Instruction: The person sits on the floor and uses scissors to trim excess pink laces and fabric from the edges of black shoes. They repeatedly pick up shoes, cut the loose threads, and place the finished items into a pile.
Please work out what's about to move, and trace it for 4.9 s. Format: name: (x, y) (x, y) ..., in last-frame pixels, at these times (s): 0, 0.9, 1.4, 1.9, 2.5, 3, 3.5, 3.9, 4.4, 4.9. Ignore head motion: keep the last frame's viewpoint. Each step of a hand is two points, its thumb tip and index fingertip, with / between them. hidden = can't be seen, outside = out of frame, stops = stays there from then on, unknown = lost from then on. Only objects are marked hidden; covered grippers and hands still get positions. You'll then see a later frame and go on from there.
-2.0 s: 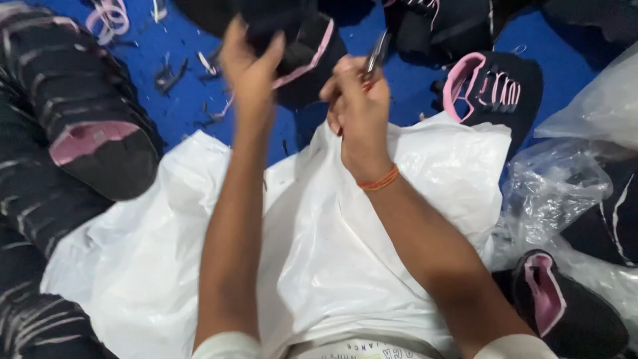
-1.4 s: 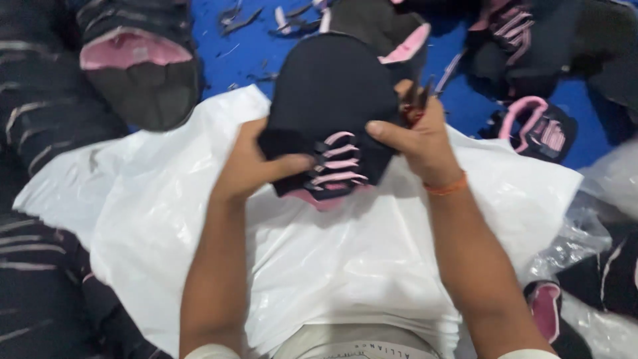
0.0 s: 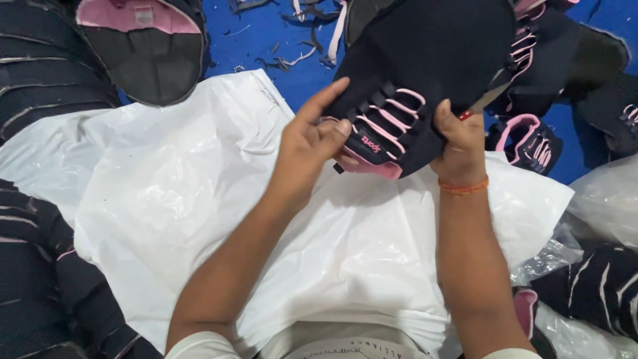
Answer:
red-handled thread snips: (477, 107) (385, 125) (381, 124) (380, 124) (379, 123) (372, 130) (448, 123) (464, 107) (463, 107) (466, 126)
black shoe upper with pink laces: (419, 80) (373, 66) (377, 70) (380, 68) (378, 63) (372, 67) (362, 55) (403, 67) (400, 70) (388, 118)
left hand: (347, 124)/(344, 81) (347, 116)/(333, 80) (352, 121)/(343, 84) (350, 119)/(338, 86) (356, 133)/(356, 95) (354, 126)/(349, 124) (331, 101)/(319, 94) (364, 130)/(332, 103) (364, 127)/(333, 104) (353, 138)/(343, 106)
right hand: (441, 100)/(440, 62) (370, 134)/(392, 115) (367, 136)/(387, 116) (370, 132)/(388, 116) (371, 136)/(393, 116) (361, 142)/(378, 122) (413, 119)/(440, 105) (413, 116)/(424, 101) (414, 112)/(419, 107) (420, 142)/(423, 100)

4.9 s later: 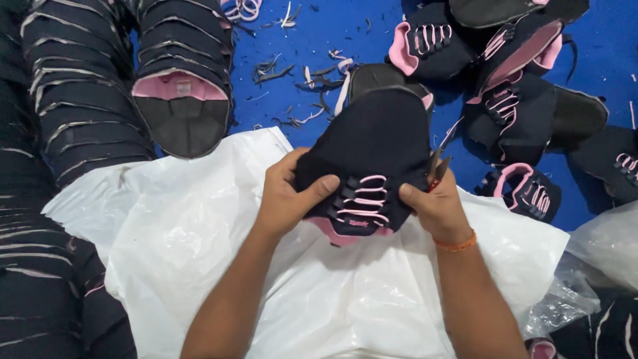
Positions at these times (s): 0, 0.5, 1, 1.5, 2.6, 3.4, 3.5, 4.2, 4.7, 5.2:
red-handled thread snips: (437, 172) (448, 173) (422, 154) (423, 155) (428, 146) (433, 137) (427, 139) (429, 137) (423, 137) (422, 139)
black shoe upper with pink laces: (369, 165) (376, 177) (349, 157) (344, 156) (351, 168) (349, 167) (348, 168) (340, 161) (336, 161) (336, 168)
left hand: (337, 182)/(329, 155) (337, 173)/(339, 162) (341, 167)/(347, 147) (313, 157)/(332, 136) (327, 174)/(319, 127) (337, 172)/(330, 135) (334, 164)/(331, 134) (316, 180)/(307, 109) (301, 151)/(300, 131) (255, 137)/(268, 143)
right hand: (398, 185)/(400, 150) (416, 183)/(417, 139) (420, 136)/(405, 143) (397, 154)/(395, 131) (398, 161)/(394, 142) (398, 154)/(397, 134) (396, 152)/(395, 133) (401, 170)/(395, 135) (396, 165)/(391, 128) (397, 150)/(389, 128)

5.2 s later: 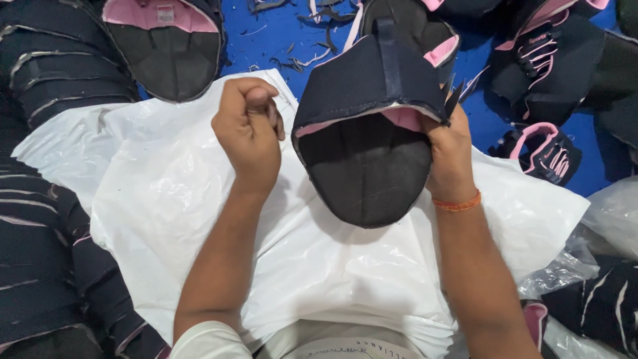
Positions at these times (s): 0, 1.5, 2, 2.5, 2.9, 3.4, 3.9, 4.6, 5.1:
red-handled thread snips: (453, 100) (439, 102) outside (620, 336) (620, 339) (605, 312) (574, 298) (480, 120) (476, 116)
black shoe upper with pink laces: (369, 128) hidden hidden hidden hidden hidden (162, 92) stops
black shoe upper with pink laces: (535, 329) (535, 329) (535, 329) (535, 329) (495, 322) (445, 198) (485, 337) (450, 317) (450, 317)
black shoe upper with pink laces: hidden hidden hidden hidden (543, 335) (543, 335) (534, 318) (394, 103) (421, 109)
right hand: (421, 112)/(414, 86) (435, 115)/(447, 96) outside (591, 331)/(610, 332) (608, 336)/(619, 339) (578, 313)/(589, 309) (558, 299)/(568, 293) (442, 140)/(447, 107) (432, 118)/(438, 87)

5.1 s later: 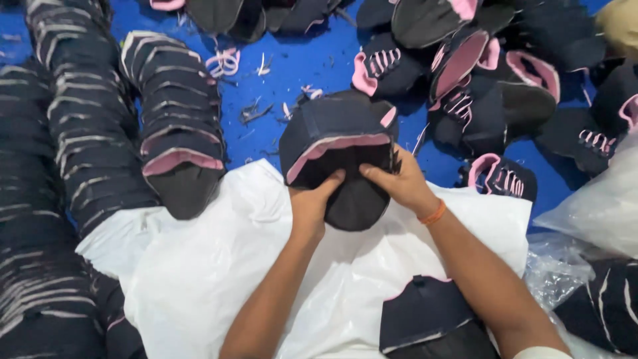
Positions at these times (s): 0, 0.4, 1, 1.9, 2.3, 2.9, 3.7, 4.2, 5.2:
black shoe upper with pink laces: (431, 321) (431, 321) (431, 321) (431, 321) (431, 321) (431, 321) (431, 321) (431, 321) (402, 310)
black shoe upper with pink laces: (339, 160) (366, 145) (411, 129) (430, 113) (400, 119) (398, 122) outside hidden hidden
left hand: (342, 174)/(324, 155) (345, 153)/(318, 136) (349, 154)/(394, 124) (386, 124)/(382, 89) (354, 114)/(355, 82) (352, 117)/(351, 94) outside (348, 272)/(350, 263) (350, 259)/(340, 224)
right hand: (365, 170)/(364, 151) (381, 148)/(382, 133) (412, 129)/(410, 121) (421, 130)/(421, 122) (419, 137)/(425, 134) (399, 145)/(398, 129) (465, 121)/(468, 121) (434, 120)/(437, 119) (399, 142)/(399, 144)

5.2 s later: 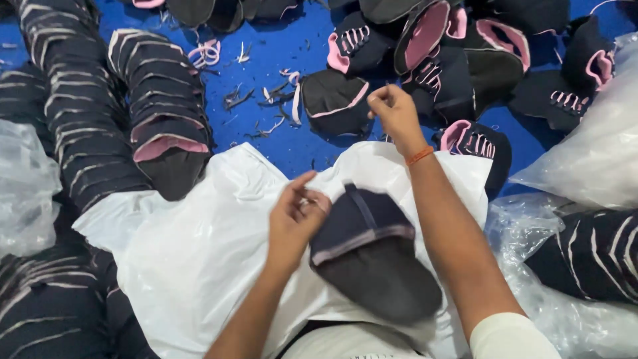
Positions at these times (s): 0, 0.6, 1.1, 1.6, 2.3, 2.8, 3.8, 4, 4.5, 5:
red-handled thread snips: hidden (357, 112) (349, 128) hidden hidden (355, 121) (444, 174) (428, 186) (386, 215) (384, 221)
black shoe upper with pink laces: (371, 249) (315, 133) (297, 154) (302, 155) (302, 169) (315, 148) (390, 201) (390, 211) (384, 218) (387, 218)
left hand: (321, 206)/(312, 175) (314, 177)/(264, 118) (267, 146)/(260, 131) (275, 154)/(259, 130) (279, 156)/(267, 134) (287, 169)/(280, 156) (369, 179)/(365, 163) (380, 190)/(378, 175) (381, 198)/(381, 192) (374, 200)/(377, 195)
right hand: (371, 98)/(372, 101) (336, 139)/(327, 105) (331, 158)/(318, 128) (331, 145)/(320, 129) (326, 164)/(317, 147) (337, 134)/(333, 120) (422, 190)/(440, 164) (449, 200)/(467, 170) (390, 222)/(399, 205) (382, 239)/(391, 225)

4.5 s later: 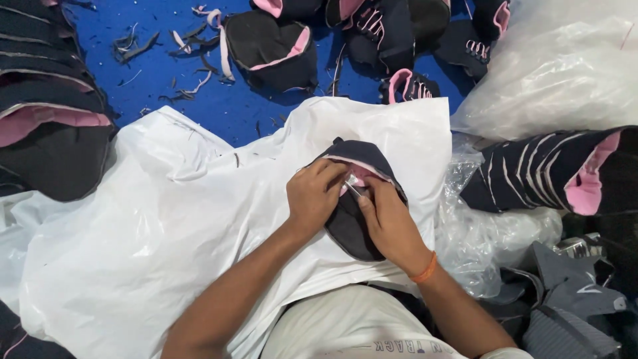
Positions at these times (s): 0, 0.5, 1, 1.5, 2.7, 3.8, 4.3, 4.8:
red-handled thread snips: (356, 192) (350, 197) (362, 187) (374, 187) (377, 183) (402, 182) (357, 110) (288, 87)
black shoe upper with pink laces: (359, 197) (360, 197) (360, 197) (359, 195) (358, 191) (356, 185) (257, 137) (237, 131)
left hand: (346, 175)/(346, 169) (337, 177)/(341, 172) (337, 180)/(342, 172) (345, 180)/(351, 168) (356, 181)/(359, 178) (304, 211)/(335, 187) (219, 162)/(224, 150) (217, 156)/(206, 132)
right hand: (362, 199)/(366, 179) (351, 215)/(359, 200) (358, 198)/(372, 188) (370, 198)/(383, 186) (375, 194)/(388, 191) (385, 182)/(395, 173) (337, 111)/(333, 96) (268, 121)/(253, 94)

